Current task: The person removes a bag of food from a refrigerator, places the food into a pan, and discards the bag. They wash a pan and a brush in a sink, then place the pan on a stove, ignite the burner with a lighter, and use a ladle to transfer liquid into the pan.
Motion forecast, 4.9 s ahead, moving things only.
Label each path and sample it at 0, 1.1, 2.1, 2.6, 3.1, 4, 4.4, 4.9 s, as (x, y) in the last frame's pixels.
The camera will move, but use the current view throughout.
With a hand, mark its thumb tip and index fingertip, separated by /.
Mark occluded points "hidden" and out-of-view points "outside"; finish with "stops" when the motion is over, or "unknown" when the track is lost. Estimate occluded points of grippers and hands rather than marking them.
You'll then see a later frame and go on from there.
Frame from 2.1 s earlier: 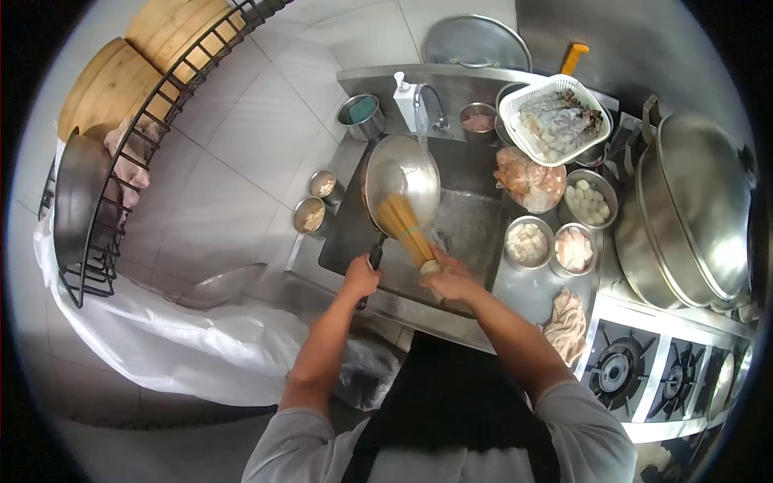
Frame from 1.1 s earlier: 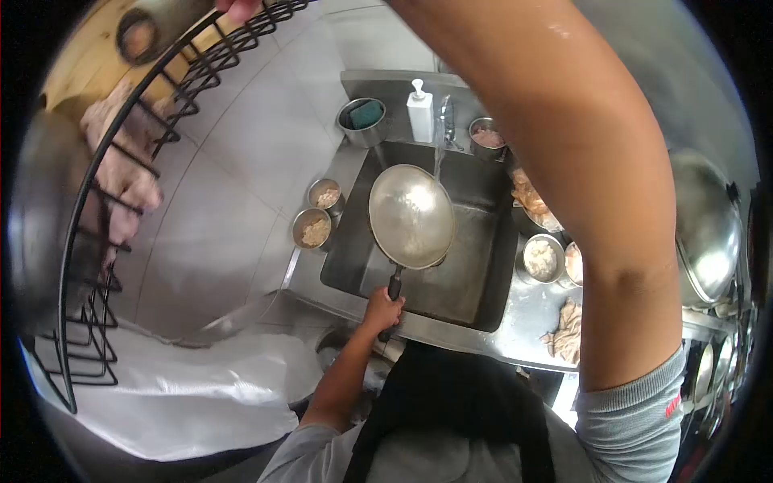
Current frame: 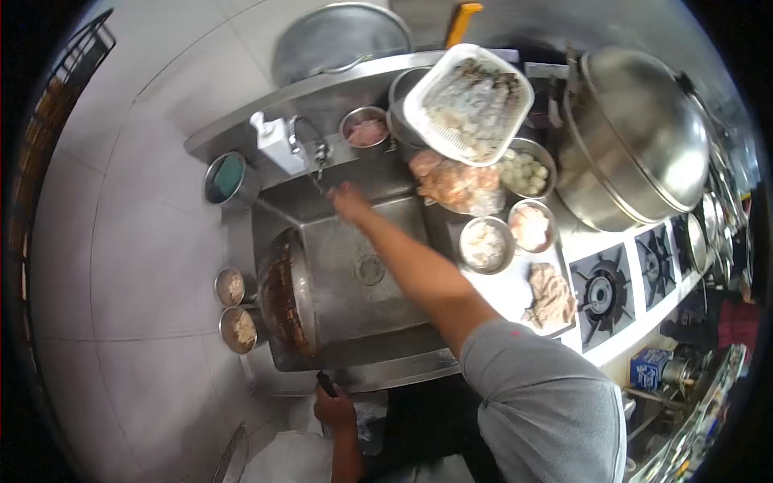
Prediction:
steel frying pan with black handle: (287, 296) (373, 356) (566, 313) (652, 290) (607, 303) (620, 302) stops
left hand: (337, 385)/(324, 381) (449, 422)/(435, 426) (580, 423)/(566, 419) (641, 353)/(639, 353) (609, 376)/(607, 377) (606, 384)/(605, 390) (594, 412)/(587, 417) (614, 426)/(607, 429)
right hand: (331, 188)/(342, 185) (518, 203)/(518, 188) (632, 341)/(627, 333) (606, 409)/(605, 410) (608, 427)/(606, 427) (608, 449)/(610, 443) (603, 459)/(602, 458) (620, 466)/(617, 464)

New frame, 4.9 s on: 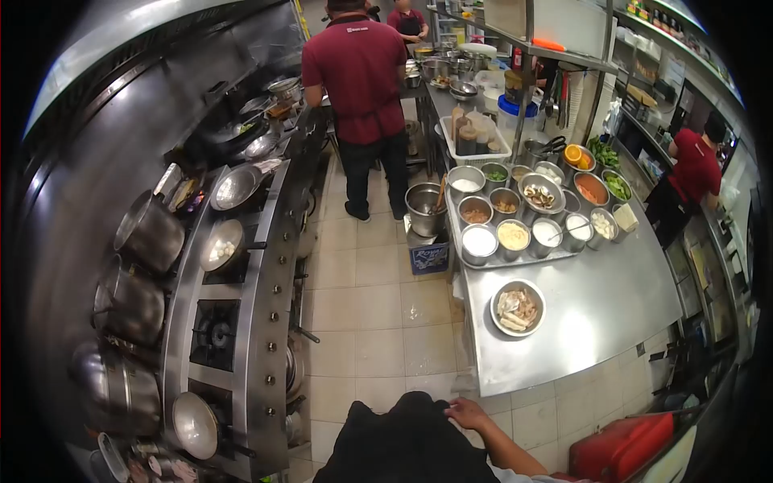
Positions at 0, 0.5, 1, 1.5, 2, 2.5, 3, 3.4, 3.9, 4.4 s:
steel frying pan with black handle: (194, 425) (194, 425) (194, 425) (194, 425) (194, 425) (194, 425) (194, 425) (194, 425) (196, 427) (182, 404)
long steel ladle with dark handle: (102, 312) (102, 312) (102, 312) (96, 314) (102, 267) (168, 167) (194, 171) (199, 176) (182, 176) (181, 167)
left hand: (327, 444)/(334, 450) (337, 465)/(332, 466) (119, 308)/(120, 312) (100, 309)/(100, 312) (134, 264)/(134, 265) (191, 214)/(194, 215) (252, 334)/(258, 337) (222, 395)/(227, 410) (218, 432)/(226, 446) (206, 392)/(206, 394)
right hand: (446, 409)/(452, 401) (422, 381)/(422, 372) (326, 313)/(332, 314) (251, 264)/(254, 258) (162, 242)/(162, 249) (185, 176)/(181, 176) (201, 172)/(204, 174) (200, 176)/(203, 178) (180, 164)/(180, 166) (177, 159)/(178, 163)

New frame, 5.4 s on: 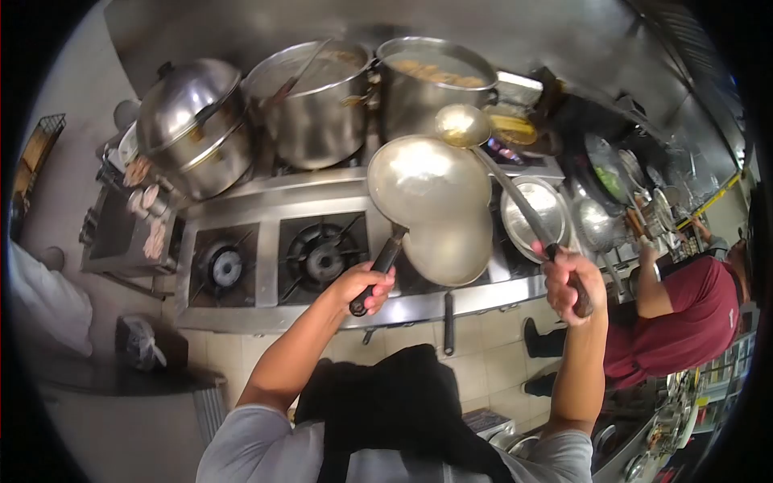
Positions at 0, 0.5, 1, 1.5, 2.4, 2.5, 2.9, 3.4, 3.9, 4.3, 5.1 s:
steel frying pan with black handle: (429, 185) (258, 240) (211, 263) (211, 256) stops
long steel ladle with dark handle: (510, 191) (310, 275) (227, 294) (212, 295) stops
orange long-nosed lighter: hidden hidden hidden hidden hidden hidden hidden hidden outside (244, 341) (234, 308)
left hand: (389, 277)/(388, 273) (232, 328)/(233, 324) (207, 332)/(204, 338) (208, 328)/(209, 329) (208, 372)/(213, 374) (207, 388)/(213, 387) (280, 427)/(282, 425) (311, 432)/(312, 431) (260, 406)/(258, 409) (239, 346)/(248, 348) (263, 338)/(266, 340)
right hand: (562, 254)/(539, 245) (296, 355)/(300, 343) (221, 329)/(222, 334) (339, 457)/(345, 457) outside outside unknown

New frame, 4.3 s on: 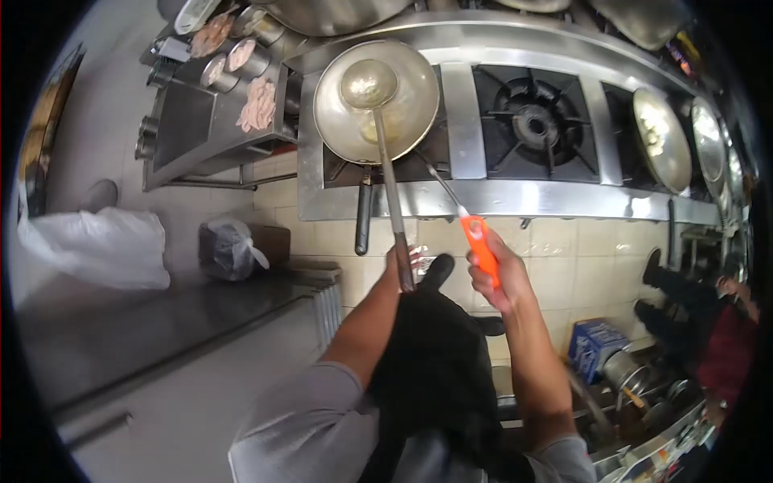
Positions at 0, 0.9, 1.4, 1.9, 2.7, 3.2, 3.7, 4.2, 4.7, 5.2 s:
orange long-nosed lighter: (476, 239) (426, 183) (424, 182) (474, 240) outside hidden hidden hidden hidden hidden
left hand: (399, 236)/(408, 238) (421, 221)/(421, 223) (417, 214)/(428, 213) (389, 265)/(395, 265) (372, 240)/(374, 237) unknown
right hand: (494, 229)/(477, 225) (436, 180)/(424, 183) (432, 182)/(424, 188) (491, 248)/(477, 242) unknown

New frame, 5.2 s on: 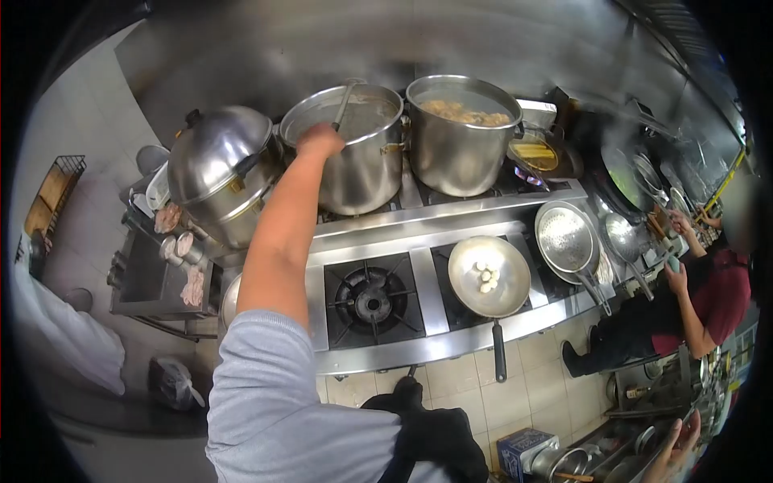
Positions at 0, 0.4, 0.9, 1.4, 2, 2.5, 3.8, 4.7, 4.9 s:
long steel ladle with reddish-brown handle: (343, 106) (375, 88) (535, 223) (569, 149) (542, 143) (507, 118) (130, 314) (118, 308) (121, 308)
round mesh skimmer: (76, 301) (76, 301) (76, 301) (76, 301) (76, 301) (76, 301) (76, 301) (81, 329) (83, 335)
left hand: (334, 138)/(327, 134) (380, 115)/(372, 124) (550, 331)/(543, 335) (420, 372)/(420, 381) (378, 473)/(382, 475) outside (74, 276)/(73, 280) (50, 306)/(50, 314) (51, 311)/(51, 318)
right hand: (682, 421)/(692, 415) (633, 324)/(636, 306) (528, 298)/(515, 283) (609, 214)/(601, 202) (585, 182)/(581, 172) (518, 163)/(526, 172) (143, 359)/(147, 356) (124, 337)/(129, 336) (128, 338)/(133, 336)

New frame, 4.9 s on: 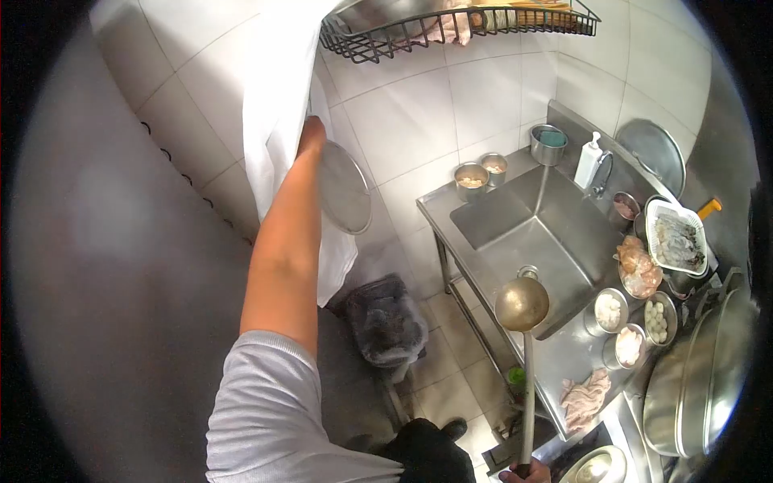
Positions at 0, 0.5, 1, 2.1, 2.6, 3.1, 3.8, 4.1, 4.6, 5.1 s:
round mesh skimmer: (344, 187) (332, 187) (333, 202) hidden (474, 462) hidden hidden hidden hidden hidden
left hand: (316, 112)/(306, 118) (301, 124)/(294, 123) (310, 104)/(308, 111) unknown
right hand: (503, 473)/(511, 471) (509, 458)/(511, 459) (507, 449)/(510, 451) unknown

